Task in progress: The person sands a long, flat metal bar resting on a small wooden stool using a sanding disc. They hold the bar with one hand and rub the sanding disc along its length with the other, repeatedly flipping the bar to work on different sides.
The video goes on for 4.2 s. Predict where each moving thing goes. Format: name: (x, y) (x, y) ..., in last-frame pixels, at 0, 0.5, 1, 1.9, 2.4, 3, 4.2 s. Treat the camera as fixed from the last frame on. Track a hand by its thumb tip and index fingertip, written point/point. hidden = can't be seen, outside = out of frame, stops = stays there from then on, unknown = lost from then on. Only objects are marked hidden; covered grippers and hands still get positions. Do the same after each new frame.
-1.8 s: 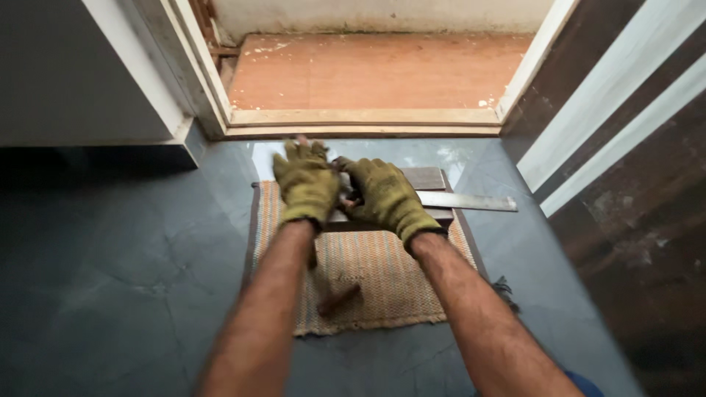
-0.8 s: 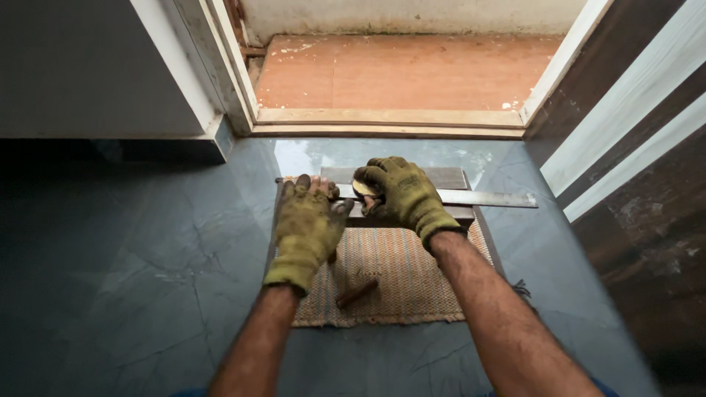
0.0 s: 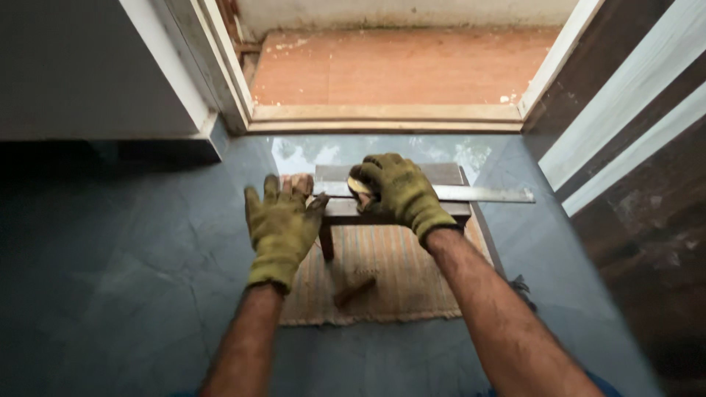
long flat metal bar: (421, 192) (422, 190) (415, 190) (409, 186) stops
small sanding disc: (361, 185) (359, 186) (481, 197) (426, 196) (489, 187) (487, 186) (348, 197)
left hand: (331, 199)/(306, 177) (353, 199)/(329, 178) (336, 191)/(327, 175) (331, 187)/(322, 169) (333, 190)/(324, 172) (331, 193)/(324, 173) (335, 200)/(316, 186)
right hand: (364, 197)/(356, 170) (357, 199)/(351, 171) (465, 195)/(468, 184) (424, 197)/(429, 187) (469, 197)/(480, 180) (469, 198)/(481, 176) (346, 208)/(354, 196)

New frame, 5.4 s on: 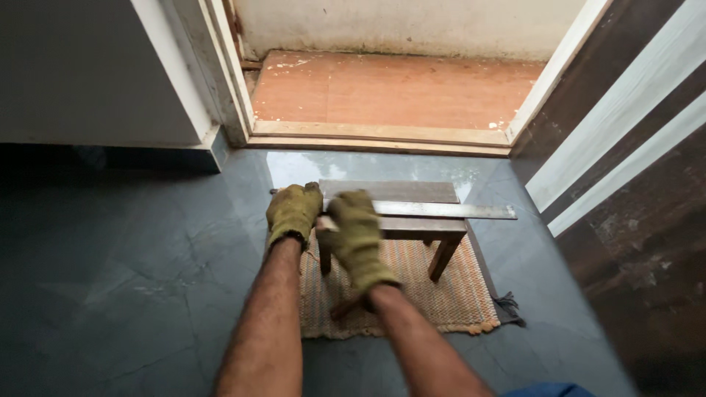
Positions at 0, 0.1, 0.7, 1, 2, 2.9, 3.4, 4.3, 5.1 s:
small sanding disc: (328, 223) (326, 228) (353, 219) (385, 217) (343, 219) (482, 219) (428, 224) (462, 224) (359, 225)
right hand: (321, 226)/(331, 215) (319, 228)/(325, 214) (342, 235)/(348, 221) (373, 223)/(385, 212) (341, 232)/(348, 215) (468, 222)/(477, 212) (419, 232)/(423, 216) (442, 218)/(456, 213) (358, 226)/(367, 224)

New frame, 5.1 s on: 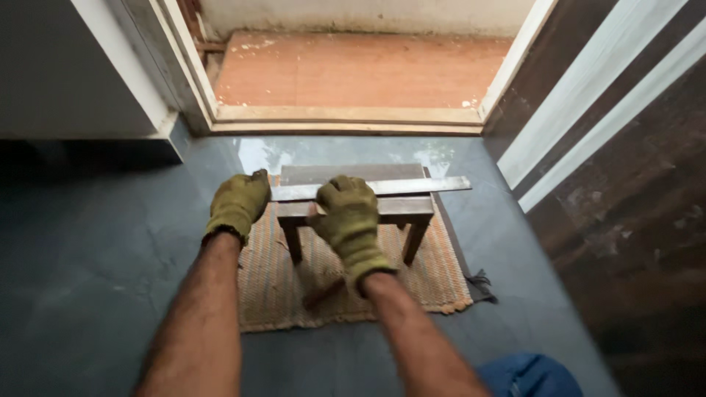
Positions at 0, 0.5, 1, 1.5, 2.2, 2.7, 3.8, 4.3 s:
long flat metal bar: (351, 189) (351, 185) (351, 187) (346, 186) (312, 186) (310, 183) (316, 179) (317, 178)
small sanding disc: (323, 204) (396, 200) (466, 192) (388, 193) (407, 186) (403, 194) (406, 183) (390, 184)
left hand: (262, 165)/(256, 185) (261, 163)/(254, 183) (262, 164)/(258, 184) (259, 162)/(252, 179) (217, 163)/(208, 183) (368, 188)/(349, 162) (351, 178)/(335, 161) (360, 186)/(336, 157)
right hand: (322, 204)/(331, 202) (389, 195)/(398, 194) (448, 189)/(455, 188) (376, 189)/(383, 179) (398, 193)/(401, 182) (394, 202)/(395, 179) (399, 192)/(403, 178) (391, 188)/(392, 168)

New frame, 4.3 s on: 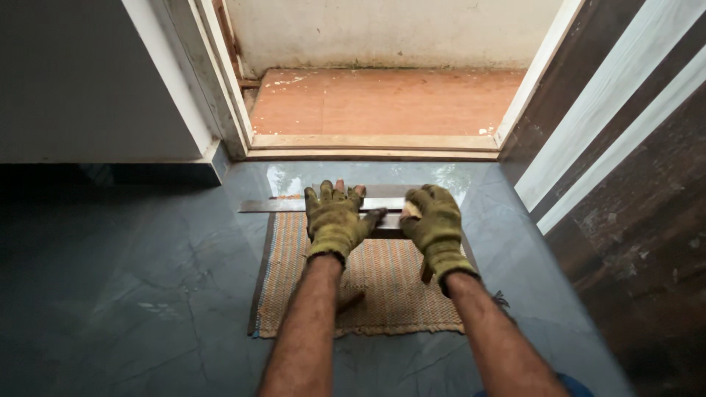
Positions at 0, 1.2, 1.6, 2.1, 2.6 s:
small sanding disc: (411, 210) (429, 211) (436, 211) (431, 213) (459, 196)
left hand: (384, 211)/(361, 185) (394, 210)/(374, 186) (370, 209)/(375, 189) (375, 204)/(383, 186) (405, 214)/(399, 200)
right hand: (412, 213)/(413, 195) (421, 217)/(423, 198) (426, 217)/(427, 198) (423, 229)/(425, 205) (453, 200)/(458, 182)

